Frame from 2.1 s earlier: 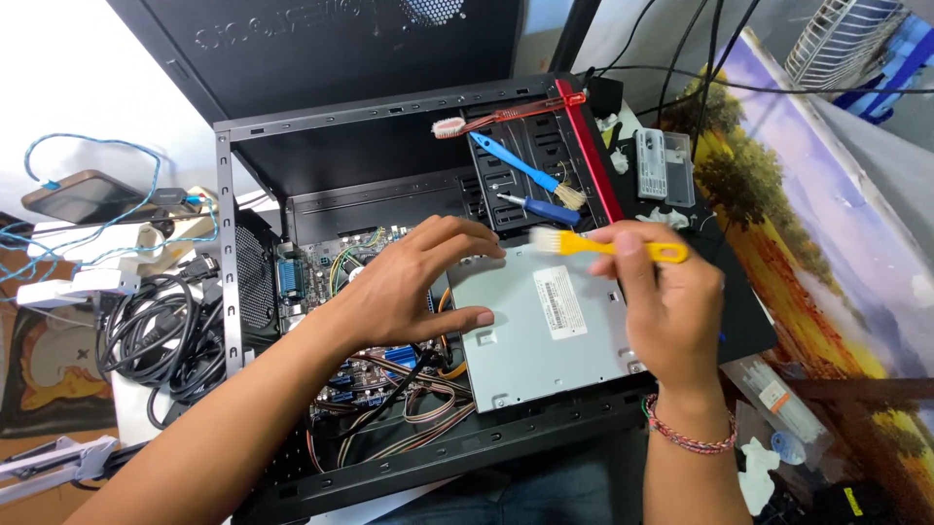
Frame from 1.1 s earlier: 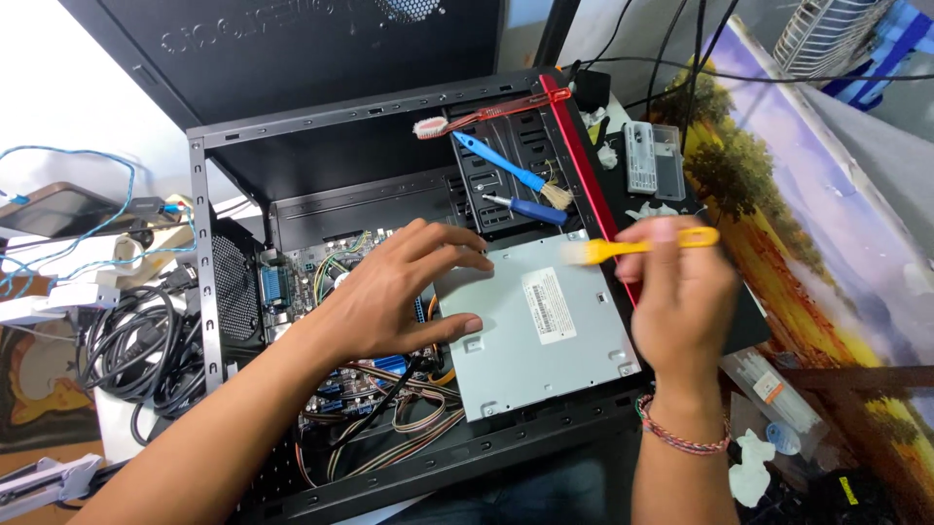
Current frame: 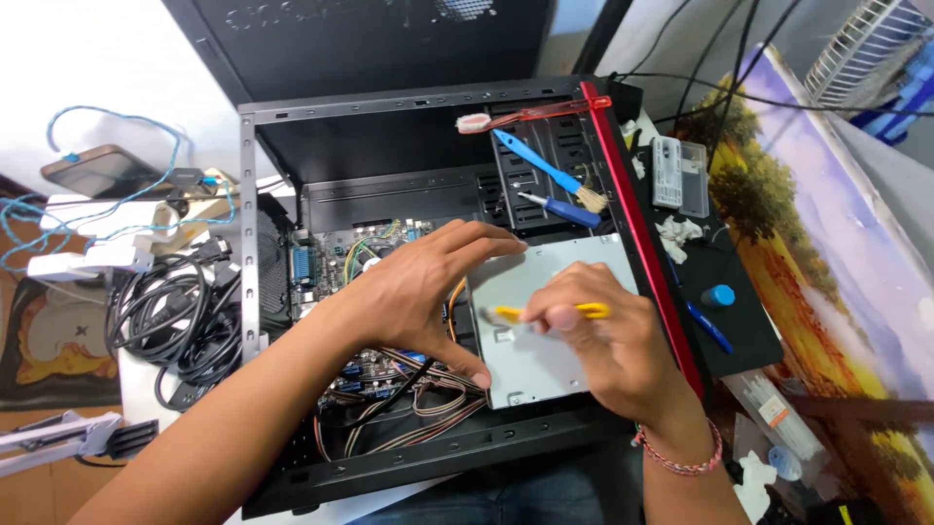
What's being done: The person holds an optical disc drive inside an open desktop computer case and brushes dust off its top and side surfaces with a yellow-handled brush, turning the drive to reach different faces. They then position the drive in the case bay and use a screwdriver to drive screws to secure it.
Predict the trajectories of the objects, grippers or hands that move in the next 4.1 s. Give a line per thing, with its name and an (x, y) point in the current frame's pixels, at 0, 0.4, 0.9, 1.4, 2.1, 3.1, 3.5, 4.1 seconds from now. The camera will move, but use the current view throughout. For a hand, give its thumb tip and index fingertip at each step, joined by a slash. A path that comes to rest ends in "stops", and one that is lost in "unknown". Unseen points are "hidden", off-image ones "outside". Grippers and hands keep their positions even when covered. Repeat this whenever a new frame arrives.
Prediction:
yellow-handled brush: (543, 314) (547, 318) (574, 300) (591, 289) (589, 299) (684, 280) (676, 297) (580, 327)
left hand: (483, 392)/(518, 251) (482, 395)/(517, 254) (485, 395)/(517, 256) (496, 398)/(521, 259) (518, 397)/(542, 277) (535, 382)/(554, 293) (494, 410)/(546, 271) (473, 398)/(516, 284)
right hand: (553, 308)/(538, 319) (561, 304)/(540, 321) (587, 279)/(566, 301) (594, 267)/(582, 288) (596, 277)/(587, 291) (695, 252)/(675, 273) (670, 277)/(661, 291) (551, 310)/(560, 321)

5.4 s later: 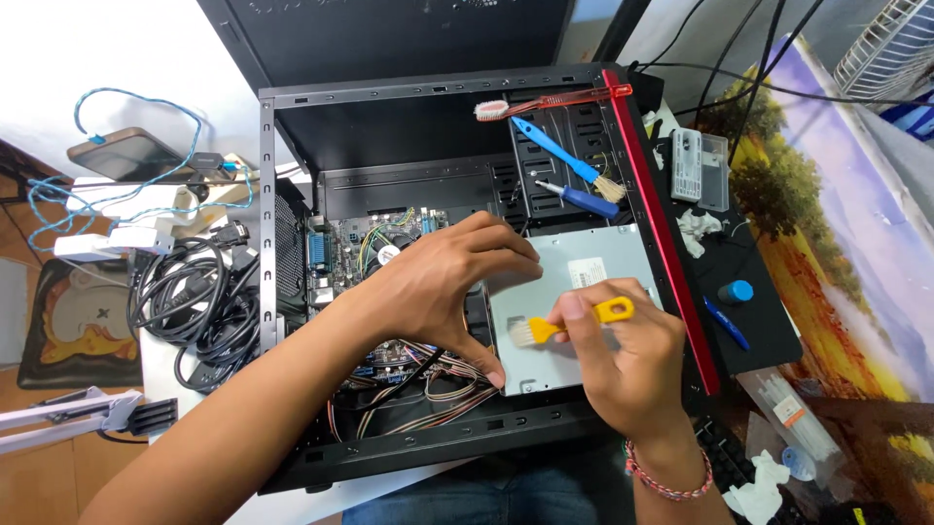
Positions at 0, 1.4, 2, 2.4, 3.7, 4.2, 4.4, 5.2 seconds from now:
yellow-handled brush: (569, 321) (675, 300) (741, 314) (593, 363) (683, 364) (697, 376) (726, 369) (603, 394)
left hand: (494, 391)/(532, 273) (509, 386)/(543, 273) (517, 391)/(550, 274) (509, 401)/(556, 274) (508, 405)/(558, 278) (516, 416)/(563, 297) (543, 394)/(568, 305) (544, 329)/(566, 313)
right hand: (572, 297)/(559, 313) (685, 272)/(655, 299) (755, 288)/(726, 315) (581, 339)/(583, 341) (672, 339)/(652, 352) (695, 355)/(677, 370) (745, 345)/(710, 362) (579, 384)/(580, 389)

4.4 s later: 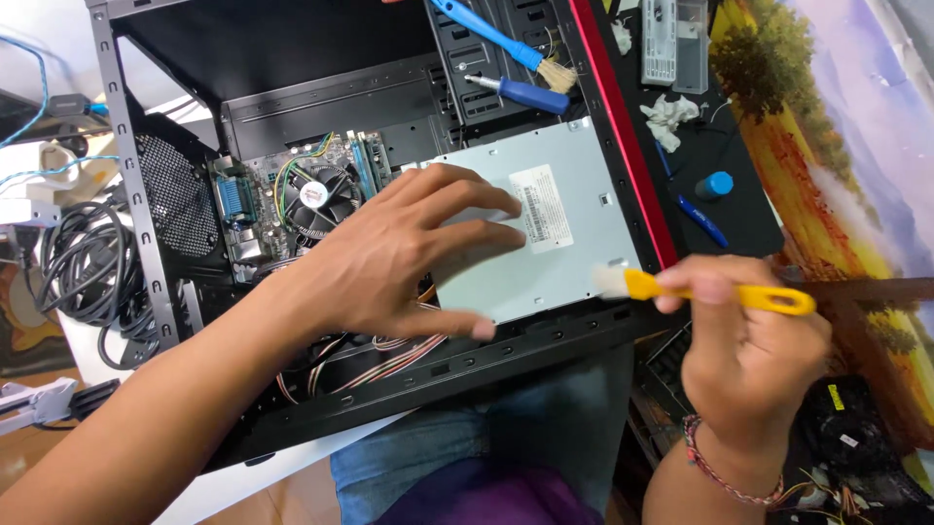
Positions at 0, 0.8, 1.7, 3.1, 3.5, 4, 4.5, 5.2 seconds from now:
silver optical disc drive: (528, 226) (526, 231) (527, 227) (514, 246) (532, 249) (523, 239) (509, 240) (523, 253)
yellow-handled brush: (700, 292) (559, 339) (504, 370) (574, 190) (624, 140) (635, 140) (685, 191) (661, 190)
left hand: (494, 344)/(516, 238) (489, 271)/(513, 249) (480, 260)/(499, 238) (451, 291)/(447, 169) (456, 325)/(447, 133) (463, 270)/(485, 175) (482, 244)/(492, 179) (496, 172)/(496, 128)
right hand: (722, 262)/(683, 284) (530, 331)/(534, 336) (456, 391)/(469, 394) (552, 171)/(546, 159) (601, 128)/(592, 121) (625, 131)/(608, 129) (670, 190)/(673, 168) (646, 136)/(650, 125)

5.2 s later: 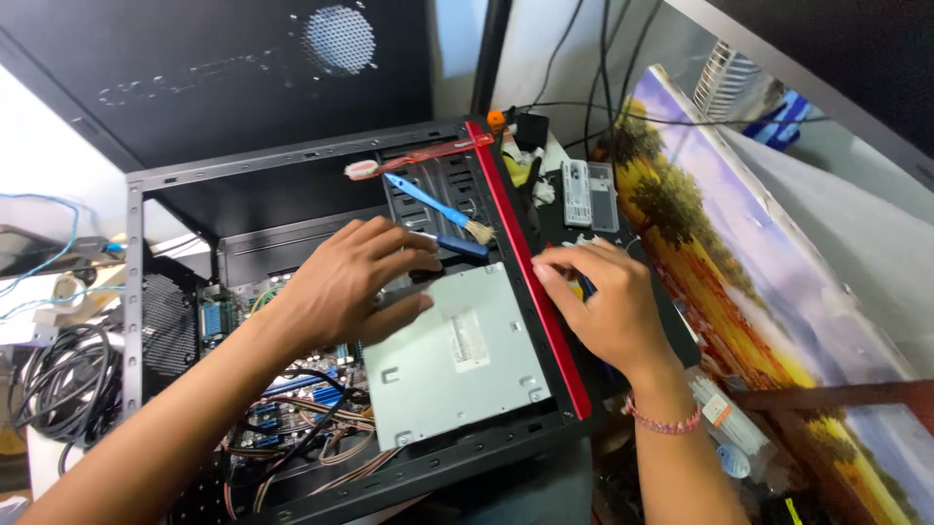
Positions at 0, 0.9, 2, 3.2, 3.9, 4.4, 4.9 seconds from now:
blue-handled brush: (439, 207) (423, 221) (580, 237) (600, 307) (600, 307) (600, 307) hidden
blue screwdriver: (457, 245) hidden (610, 266) hidden (635, 323) (621, 327) (551, 287)
red toothbrush: (419, 156) (419, 156) (419, 156) (466, 157) (562, 256) (579, 298) hidden
left hand: (428, 300)/(430, 266) (394, 284)/(392, 274) (409, 302)/(414, 275) (446, 161)/(444, 159) (590, 304)/(599, 285) (478, 292)/(466, 268) (415, 319)/(400, 292)
right hand: (542, 269)/(545, 261) (449, 248)/(465, 226) (599, 267)/(613, 251) (591, 318)/(595, 277) (609, 313)/(600, 301) (596, 322)/(615, 304) (540, 281)/(533, 242)

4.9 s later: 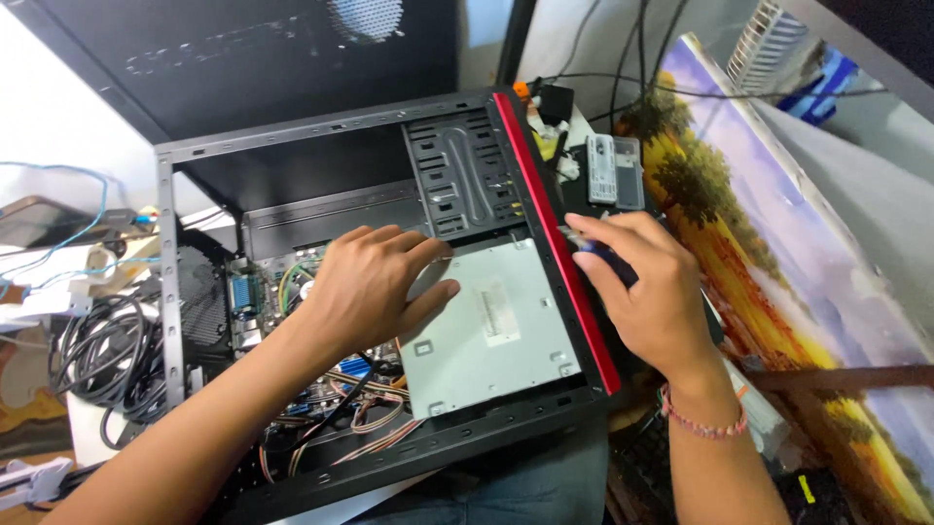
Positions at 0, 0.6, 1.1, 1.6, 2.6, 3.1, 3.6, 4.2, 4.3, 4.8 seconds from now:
silver optical disc drive: (483, 330) (483, 330) (483, 330) (502, 334) (478, 303) (458, 273) (463, 295) (499, 324) (496, 318) (426, 314)
blue screwdriver: (601, 255) (500, 218) stops
left hand: (454, 287)/(437, 261) (436, 282)/(415, 241) (435, 294)/(421, 266) (466, 304)/(443, 293) (432, 252)/(426, 245) (425, 309)/(431, 244) (414, 316)/(436, 245) (460, 347)/(485, 312) (460, 337)/(484, 315) (371, 345)/(393, 309)
right hand: (585, 251)/(580, 210) (470, 233)/(462, 211) (469, 233)/(466, 216) (540, 305)/(554, 238) (538, 307)/(548, 247) (519, 327)/(572, 252) (518, 335)/(548, 284) (544, 373)/(495, 338) (542, 370)/(492, 338) (478, 342)/(466, 285)

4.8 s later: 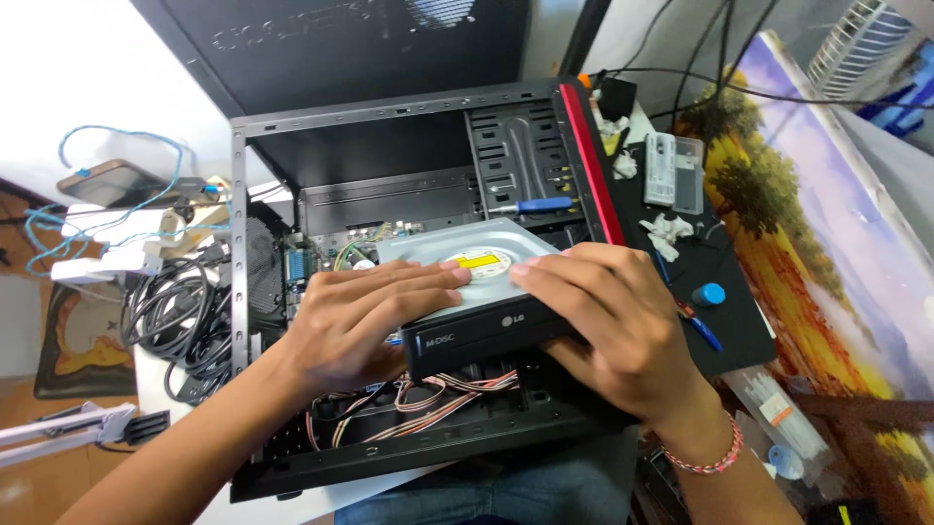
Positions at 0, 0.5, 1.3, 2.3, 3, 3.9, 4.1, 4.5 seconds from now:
silver optical disc drive: (479, 295) (403, 275) (415, 259) (396, 263) (386, 261) stops
yellow-handled brush: hidden hidden (661, 278) hidden (378, 336) (416, 313) (440, 287) (476, 262)
left hand: (419, 319)/(447, 286) (352, 315)/(369, 278) (362, 292)/(378, 247) (334, 305)/(348, 251) (333, 311)/(338, 253) (324, 312)/(344, 254) (327, 311)/(344, 255) (334, 304)/(342, 251)
right hand: (526, 330)/(523, 270) (682, 250)/(689, 224) (667, 311)/(676, 309) unknown

